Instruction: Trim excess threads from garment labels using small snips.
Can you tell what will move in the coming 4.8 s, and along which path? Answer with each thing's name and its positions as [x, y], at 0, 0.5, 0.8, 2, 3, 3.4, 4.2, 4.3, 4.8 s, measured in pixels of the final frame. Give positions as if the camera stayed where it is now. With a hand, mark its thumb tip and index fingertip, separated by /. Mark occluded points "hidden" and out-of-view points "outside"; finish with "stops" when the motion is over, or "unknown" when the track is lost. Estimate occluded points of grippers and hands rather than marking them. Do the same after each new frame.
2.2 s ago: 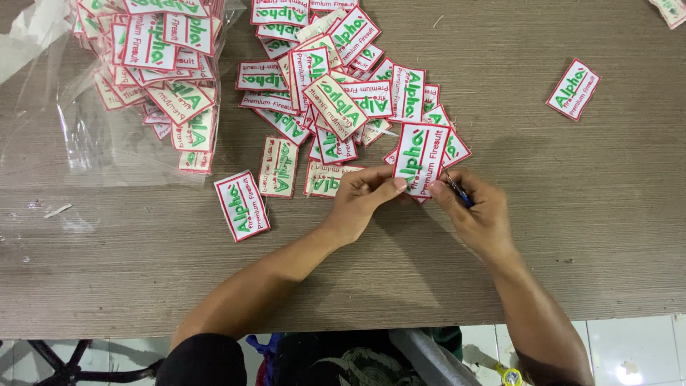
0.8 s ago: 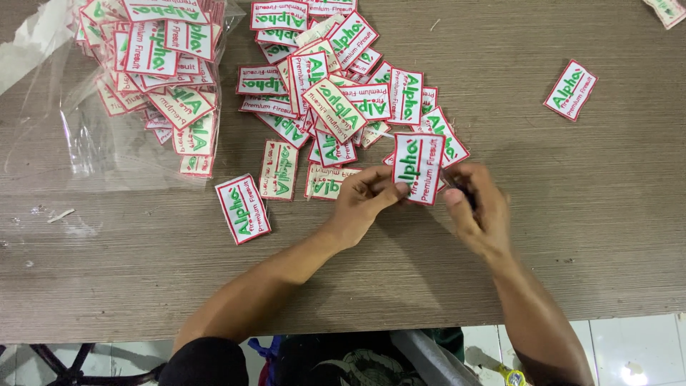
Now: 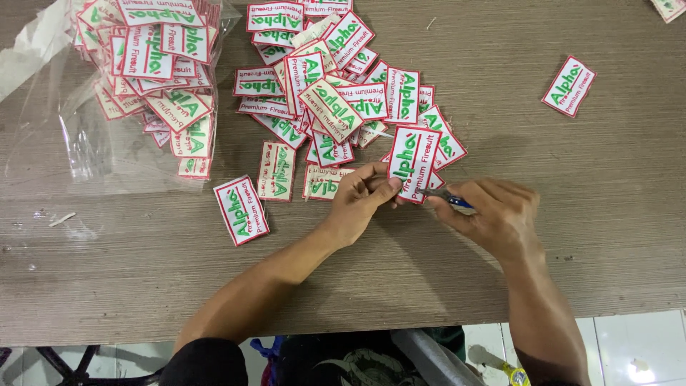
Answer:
blue-handled thread snips: [450, 198] [456, 212] [509, 167] [493, 152] [533, 146] [482, 150] [520, 166] [504, 151] [458, 198]
red-bordered Alpha label: [413, 164] [407, 213] [478, 143] [494, 128] [530, 100] [522, 106] stops
red-bordered Alpha label: [443, 137] [443, 137] [443, 137] [443, 137] [443, 137] [470, 135] [425, 202] [423, 200] [426, 188]
red-bordered Alpha label: hidden [415, 169] [415, 169] [419, 173] [418, 173] [398, 165] stops
small white backing scrap: hidden hidden hidden hidden hidden hidden [472, 205] [469, 248] [469, 248]
left hand: [400, 181]/[402, 172] [398, 193]/[400, 195] [395, 179]/[383, 150] [424, 219]/[430, 200] [433, 225]/[435, 194] [425, 211]/[418, 173] [411, 200]/[407, 194] [408, 199]/[404, 194] [357, 156]/[362, 145]
right hand: [434, 195]/[453, 192] [425, 205]/[427, 198] [487, 158]/[489, 166] [490, 161]/[519, 127] [520, 126]/[524, 131] [464, 149]/[482, 140] [504, 153]/[480, 168] [502, 158]/[484, 154] [430, 195]/[436, 193]

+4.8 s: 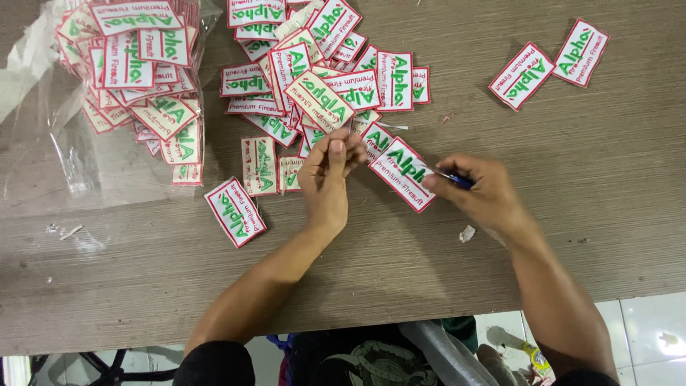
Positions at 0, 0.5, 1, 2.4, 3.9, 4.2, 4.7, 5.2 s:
blue-handled thread snips: [454, 179] [446, 180] [459, 156] [450, 167] [458, 170] [482, 138] [469, 161] [456, 184]
red-bordered Alpha label: [405, 174] [396, 180] [412, 158] [373, 187] [400, 202] [391, 196] [366, 188] [335, 180]
left hand: [345, 144]/[350, 131] [379, 163]/[379, 151] [328, 148]/[358, 148] [394, 164]/[392, 157] [415, 195]/[397, 138] [409, 186]/[404, 160] [393, 175]/[399, 163] [392, 180]/[391, 175]
right hand: [425, 178]/[432, 176] [420, 175]/[424, 176] [437, 154]/[440, 158] [434, 168]/[444, 156] [418, 169]/[421, 171] [466, 140]/[452, 146] [438, 177]/[440, 193] [440, 183]/[455, 186]

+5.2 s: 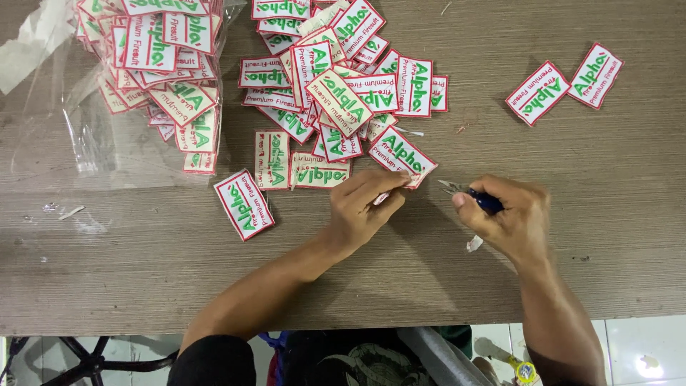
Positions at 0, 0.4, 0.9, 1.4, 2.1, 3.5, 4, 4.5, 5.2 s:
blue-handled thread snips: [472, 195] [459, 198] [459, 198] [459, 196] [473, 195] [463, 202] [466, 203] [470, 208] [510, 165]
red-bordered Alpha label: [407, 182] [421, 182] [420, 184] [421, 183] [420, 181] [430, 191] [431, 191] [431, 192] [435, 203]
left hand: [411, 186]/[412, 180] [410, 190]/[417, 182] [413, 195]/[416, 195] [414, 194]/[416, 193] [413, 191]/[417, 191] [412, 192]/[421, 190] [405, 194]/[415, 192] [412, 190]/[401, 162] [415, 198]/[407, 189]
right hand: [457, 192]/[470, 197] [442, 194]/[460, 200] [439, 194]/[464, 194] [439, 193]/[464, 195] [453, 190]/[468, 198] [443, 201]/[467, 204] [447, 201]/[472, 206] [450, 203]/[470, 208] [487, 157]/[479, 171]

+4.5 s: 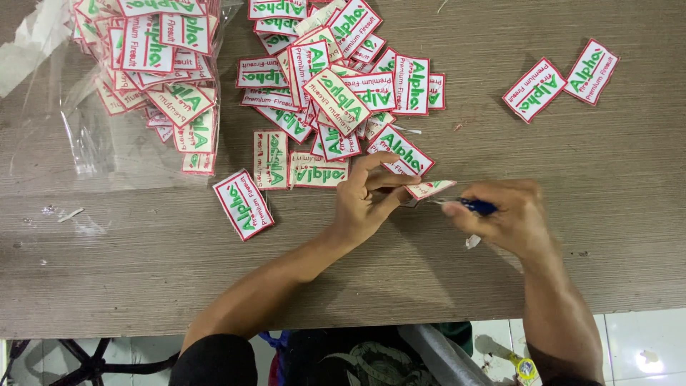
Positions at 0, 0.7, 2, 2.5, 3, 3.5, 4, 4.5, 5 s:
blue-handled thread snips: [467, 205] [507, 162] [457, 177] [467, 179] [505, 156] [494, 167] [514, 162] [479, 180] [442, 186]
red-bordered Alpha label: [429, 190] [433, 201] [422, 175] [415, 203] [450, 182] [440, 182] [462, 134] [418, 176] [419, 195]
left hand: [410, 188]/[399, 160] [414, 196]/[405, 187] [405, 176]/[410, 179] [411, 182]/[411, 173] [410, 266]/[411, 270] [427, 207]/[429, 201] [421, 201]/[414, 167] [399, 172]/[393, 160] [409, 185]/[411, 179]
right hand: [448, 201]/[468, 205] [484, 154]/[477, 169] [438, 176]/[450, 176] [440, 180]/[443, 167] [484, 150]/[477, 165] [476, 153]/[471, 163] [492, 149]/[490, 155] [456, 182]/[472, 163] [431, 189]/[450, 180]

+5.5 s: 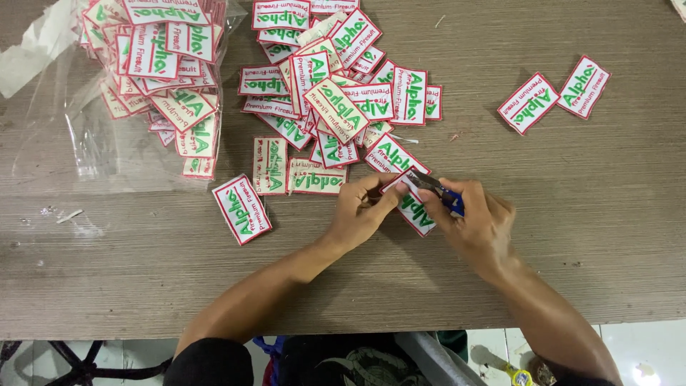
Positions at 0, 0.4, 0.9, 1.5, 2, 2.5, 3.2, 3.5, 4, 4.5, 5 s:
blue-handled thread snips: [438, 190] [440, 190] [458, 188] [473, 178] [444, 193] [451, 194] [461, 193] [465, 184] [470, 194] [433, 190] [435, 190]
red-bordered Alpha label: [416, 203] [418, 211] [420, 210] [426, 198] [413, 202] [414, 205] [414, 210] [426, 206] [431, 216] [417, 196] [419, 193]
left hand: [404, 188]/[409, 185] [408, 192]/[411, 186] [406, 195]/[410, 187] [398, 180]/[389, 144] [402, 182]/[388, 144] [406, 185]/[392, 147] [410, 190]/[397, 147] [417, 201]/[412, 174] [410, 199]/[417, 188] [403, 184]/[402, 174] [404, 183]/[402, 173]
right hand: [427, 191]/[446, 184] [425, 189]/[448, 181] [436, 188]/[449, 179] [443, 180]/[447, 185] [431, 191]/[448, 184] [431, 191]/[448, 189] [438, 188]/[454, 185] [440, 182]/[448, 182] [443, 186]/[445, 191] [421, 194]/[441, 184] [420, 191]/[442, 184]

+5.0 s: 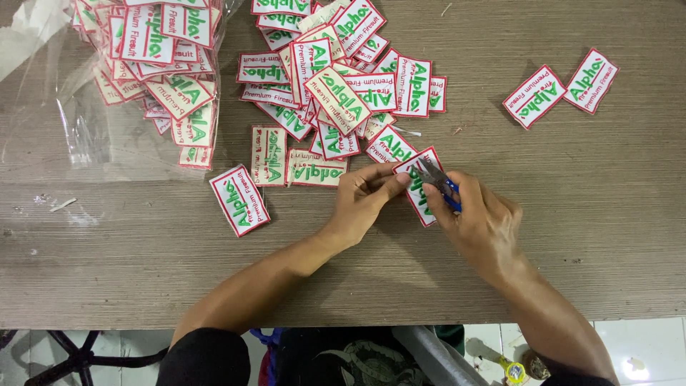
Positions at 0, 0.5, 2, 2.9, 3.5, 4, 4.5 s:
blue-handled thread snips: [441, 183] [439, 183] [444, 183] [444, 187] [451, 194] [434, 187] [439, 189]
red-bordered Alpha label: [424, 187] [423, 186] [426, 188] [425, 192] [423, 191] [437, 175] [436, 179]
left hand: [409, 176]/[407, 165] [408, 175]/[409, 166] [410, 175]/[412, 163] [415, 179]/[414, 165] [413, 180]/[409, 166] [413, 179]/[414, 166] [414, 185]/[419, 173]
right hand: [426, 184]/[448, 177] [424, 186]/[448, 180] [430, 181]/[453, 180] [430, 185]/[449, 187] [435, 198]/[466, 193] [427, 190]/[446, 177] [428, 190]/[445, 181]

